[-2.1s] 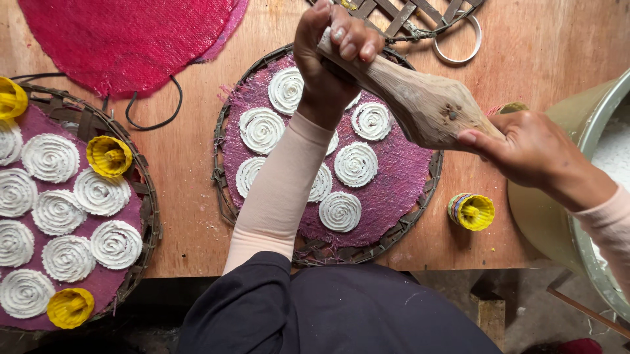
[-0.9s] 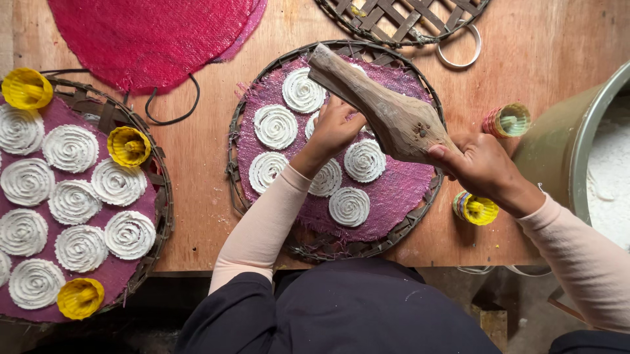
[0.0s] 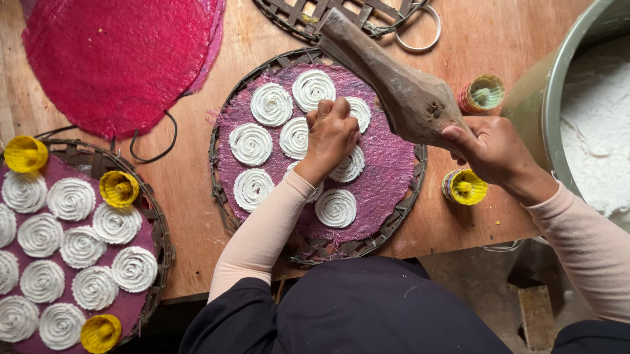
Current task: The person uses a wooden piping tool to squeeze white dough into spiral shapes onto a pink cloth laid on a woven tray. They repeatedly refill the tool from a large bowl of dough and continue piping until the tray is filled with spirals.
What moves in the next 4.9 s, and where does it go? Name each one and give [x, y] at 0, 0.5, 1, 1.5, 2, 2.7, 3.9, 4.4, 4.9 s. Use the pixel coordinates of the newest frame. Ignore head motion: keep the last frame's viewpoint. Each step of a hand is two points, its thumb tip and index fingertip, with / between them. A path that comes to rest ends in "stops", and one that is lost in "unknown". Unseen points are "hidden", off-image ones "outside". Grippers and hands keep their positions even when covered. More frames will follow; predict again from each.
wooden plunger with white rod: [423, 106] [423, 108] [276, 178] [280, 202] [234, 228] [211, 237] [260, 249] [447, 238] [530, 291]
wooden piping barrel with handles: [379, 98] [377, 96] [322, 195] [324, 207] [273, 209] [245, 211] [277, 213] [384, 236] [324, 230]
woven tray with pink cloth: [318, 157] [318, 157] [318, 157] [318, 157] [318, 157] [314, 147] [331, 126] stops
left hand: [357, 132]/[355, 130] [356, 118]/[356, 93] [325, 178]/[323, 137] [304, 206]/[319, 149] [268, 217]/[268, 167] [250, 210]/[237, 176] [250, 214]/[259, 197] [403, 216]/[387, 194] [342, 256]/[342, 229]
right hand: [445, 128]/[452, 150] [446, 131]/[445, 148] [365, 157]/[364, 141] [360, 139]/[357, 130] [354, 118]/[354, 115] [400, 89]/[410, 76] [444, 206]/[449, 179] [482, 103]/[463, 89] [481, 282]/[505, 255]

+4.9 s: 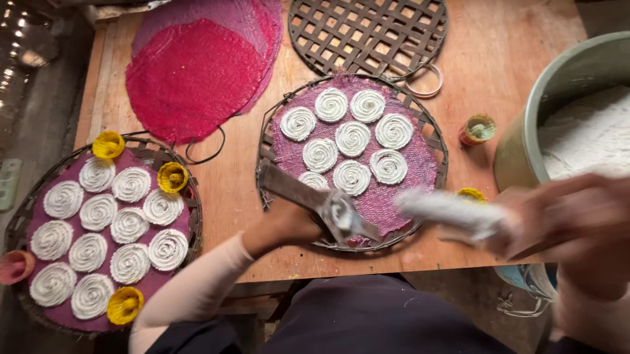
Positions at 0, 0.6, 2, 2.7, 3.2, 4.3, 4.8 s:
wooden plunger with white rod: [497, 224] [405, 135] [386, 110] [403, 110] [435, 89] [341, 87] [351, 75]
wooden piping barrel with handles: [337, 211] [382, 240] [399, 194] [400, 196] [443, 140] [392, 131] [382, 125]
dough spatula with wooden handle: hidden outside outside outside [530, 192] [437, 140] [471, 141]
left hand: [350, 235]/[352, 212] [413, 206]/[400, 192] [396, 166]/[392, 154] [412, 162]/[415, 150] [465, 122]/[459, 120] [385, 116]/[355, 104] [406, 99]/[381, 92]
right hand: [459, 222]/[474, 196] [592, 200]/outside outside outside/[614, 164] [558, 205]/[528, 208] [455, 172]/[454, 151] [482, 171]/[484, 150]

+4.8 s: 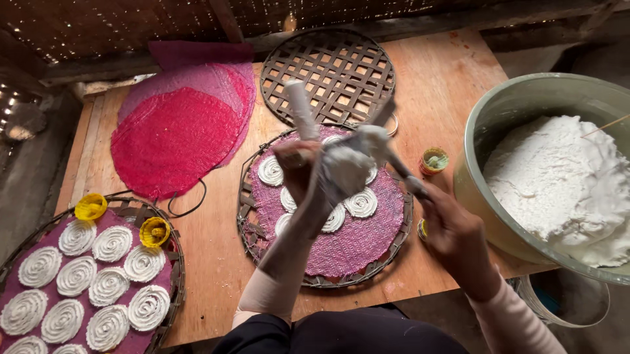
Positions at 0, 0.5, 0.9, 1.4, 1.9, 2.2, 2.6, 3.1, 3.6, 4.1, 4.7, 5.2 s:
wooden plunger with white rod: [305, 133] [305, 134] [303, 135] [362, 205] [437, 202] [405, 217] [365, 254] [349, 207] [329, 230] [325, 229] [318, 233] [311, 232]
wooden piping barrel with handles: [337, 172] [346, 163] [349, 161] [289, 175] [300, 199] [321, 247] [350, 276] [324, 228] [313, 250] [308, 249] [299, 253] [286, 252]
dough spatula with wooden handle: [411, 180] [396, 219] [406, 224] [598, 236] hidden hidden hidden hidden hidden hidden hidden hidden
left hand: [353, 149]/[333, 145] [359, 149]/[336, 143] [354, 155]/[332, 146] [330, 160]/[311, 147] [335, 206]/[315, 190] [346, 257]/[333, 235] [362, 288]/[357, 267] [232, 206]/[265, 164] [236, 208]/[252, 214] [224, 208]/[239, 215] [214, 216]/[226, 225] [206, 218]/[219, 229]
right hand: [427, 206]/[425, 188] [413, 235]/[412, 216] [421, 249]/[418, 232] [507, 210]/[507, 201] [451, 211]/[409, 201] [398, 264]/[406, 187] [369, 307]/[367, 230] [405, 237]/[392, 238] [365, 233]/[392, 254] [357, 237]/[389, 254] [350, 243]/[389, 251] [340, 243]/[368, 243]

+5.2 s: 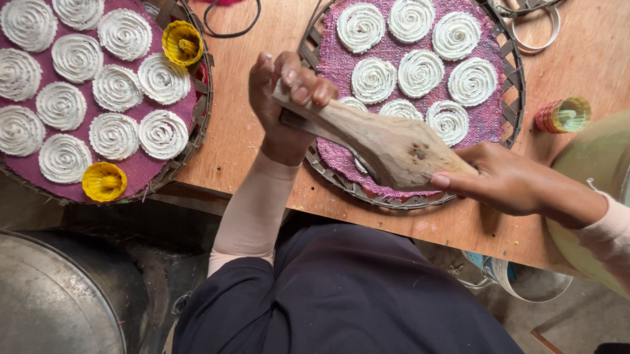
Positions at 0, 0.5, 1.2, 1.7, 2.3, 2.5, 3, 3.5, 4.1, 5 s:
wooden plunger with white rod: [406, 150] [420, 150] [436, 167] [441, 185] [465, 165] [462, 167] [467, 174] [492, 178] [487, 178] [503, 183]
wooden piping barrel with handles: [359, 157] [381, 155] [394, 169] [403, 182] [429, 158] [426, 158] [427, 163] [456, 181] [452, 176] hidden
left hand: [265, 56]/[283, 86] [288, 43]/[305, 79] [319, 55]/[337, 84] [396, 147]/[402, 134] [386, 153]/[384, 150] [378, 153]/[374, 154] [402, 129]/[397, 113] [445, 51]/[445, 93] [429, 59]/[420, 92] [436, 58]/[426, 100]
right hand: [432, 178]/[453, 184] [443, 180]/[457, 174] [457, 195]/[472, 186] [455, 218]/[454, 197] [472, 201]/[469, 190] [469, 203]/[466, 190] [472, 208]/[469, 202] [507, 198]/[493, 224] [504, 194]/[506, 232] [514, 202]/[517, 220]

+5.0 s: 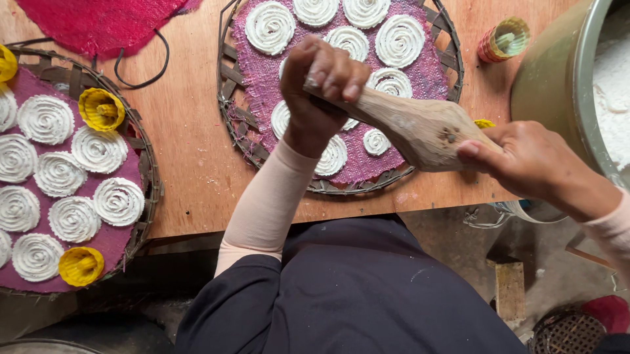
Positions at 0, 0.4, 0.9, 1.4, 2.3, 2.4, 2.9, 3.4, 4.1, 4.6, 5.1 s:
wooden plunger with white rod: [433, 135] [434, 157] [420, 136] [411, 166] [443, 181] [444, 180] [467, 165] [475, 163] [368, 108] [164, 161] [192, 149]
wooden piping barrel with handles: hidden hidden hidden hidden [409, 179] [410, 177] [434, 164] [443, 160] [321, 147] [209, 134] [236, 124]
left hand: [307, 40]/[316, 85] [307, 66]/[312, 110] [284, 44]/[294, 95] [276, 88]/[281, 132] [405, 129]/[410, 123] [403, 151]/[408, 138] [400, 150]/[395, 147] [396, 146]/[388, 142] [426, 133]/[436, 91] [236, 131]/[229, 128] [245, 135]/[230, 119]
right hand: [459, 146]/[475, 160] [460, 167]/[487, 186] [445, 148]/[460, 145] [438, 175]/[455, 178] [469, 196]/[460, 192] [466, 195]/[457, 192] [490, 183]/[484, 198] [499, 182]/[486, 194] [508, 145]/[447, 164] [406, 157]/[403, 145] [407, 153]/[402, 142]

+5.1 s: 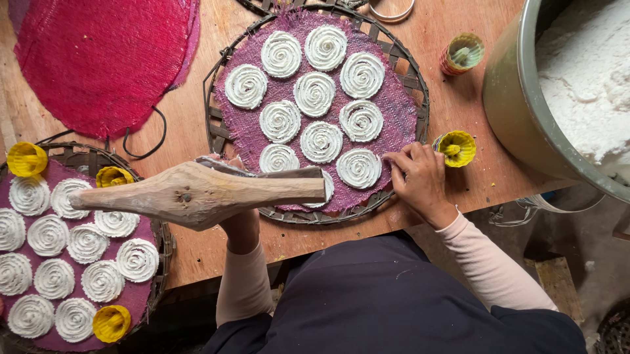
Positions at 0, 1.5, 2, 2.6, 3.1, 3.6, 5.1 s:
wooden plunger with white rod: [189, 195] [420, 189] [612, 121] [477, 58] [387, 55] [338, 64] [275, 22]
wooden piping barrel with handles: [224, 167] [365, 187] [375, 212] [449, 238] [412, 184] [382, 170] [355, 84]
left hand: [234, 175]/[220, 163] [359, 175]/[334, 181] [393, 232]/[405, 203] [463, 180]/[454, 186] [398, 148]/[396, 135] [361, 138]/[357, 130] [355, 46]/[329, 61]
right hand: [394, 166]/[386, 156] [408, 116]/[435, 69] [525, 106]/[548, 93] outside outside outside [433, 117]/[412, 85]

